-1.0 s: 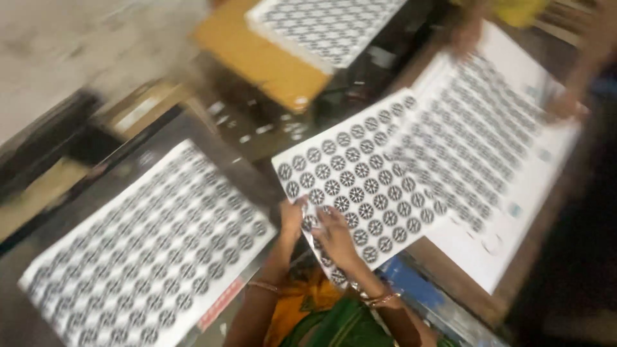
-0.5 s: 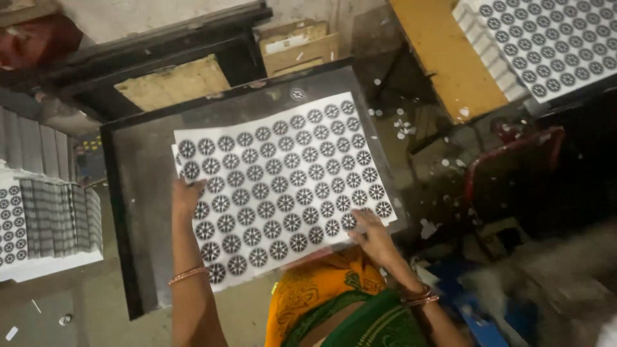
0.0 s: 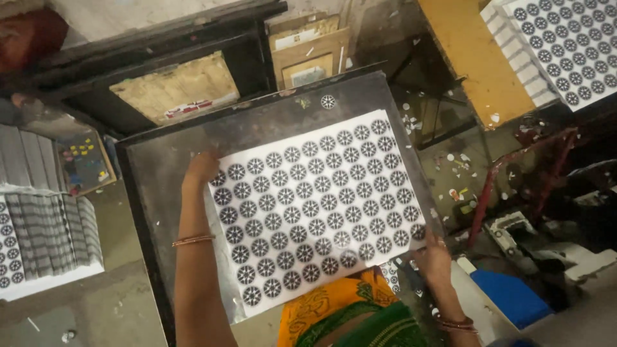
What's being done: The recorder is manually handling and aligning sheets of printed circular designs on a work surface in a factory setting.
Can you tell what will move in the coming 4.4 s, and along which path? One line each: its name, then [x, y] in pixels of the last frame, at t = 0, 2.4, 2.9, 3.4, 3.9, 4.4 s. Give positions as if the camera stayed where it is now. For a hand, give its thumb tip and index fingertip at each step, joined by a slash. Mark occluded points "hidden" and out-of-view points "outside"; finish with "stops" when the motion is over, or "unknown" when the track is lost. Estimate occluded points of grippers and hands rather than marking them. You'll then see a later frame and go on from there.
white sheet printed with black wheel designs: [316, 207] [308, 195] [328, 188] [328, 188] [328, 188] hidden
white sheet printed with black wheel designs: hidden hidden hidden outside [495, 224] [289, 197]
right hand: [409, 256]/[426, 222] [397, 246]/[411, 218] [415, 256]/[429, 243] outside [476, 259]/[491, 241] [378, 237]/[379, 220]

